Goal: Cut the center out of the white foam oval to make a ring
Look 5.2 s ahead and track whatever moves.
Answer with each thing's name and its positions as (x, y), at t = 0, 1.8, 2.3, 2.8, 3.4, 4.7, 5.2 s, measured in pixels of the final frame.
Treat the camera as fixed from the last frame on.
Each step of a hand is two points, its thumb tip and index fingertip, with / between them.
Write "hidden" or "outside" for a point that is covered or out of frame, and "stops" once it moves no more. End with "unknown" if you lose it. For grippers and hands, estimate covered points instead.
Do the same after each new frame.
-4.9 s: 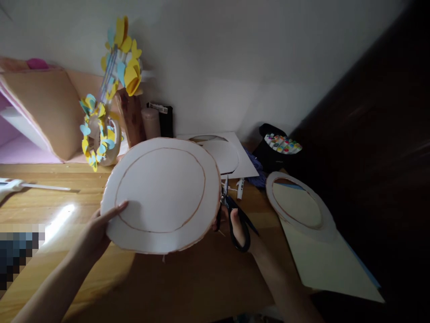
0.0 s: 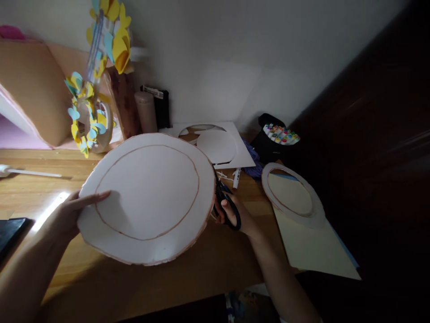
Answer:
white foam oval with drawn outline: hidden (142, 224) (146, 192) (164, 178) (166, 178) (165, 178) (163, 181)
black-handled scissors: (222, 196) (224, 207) (224, 203) (224, 199) stops

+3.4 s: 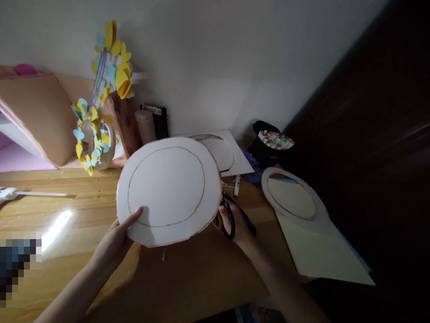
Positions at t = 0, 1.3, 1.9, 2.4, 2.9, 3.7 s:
white foam oval with drawn outline: (169, 190) (167, 191) (166, 194) (164, 188) (160, 185) (168, 188)
left hand: (144, 209)/(144, 204) (142, 210)/(141, 202) (141, 211)/(138, 201) (138, 210)/(137, 199) (136, 209)/(135, 199) (143, 210)/(142, 200)
right hand: (220, 206)/(217, 217) (227, 207)/(214, 222) (227, 203)/(217, 224) (231, 199)/(217, 213) (218, 210)/(211, 224) (222, 209)/(210, 226)

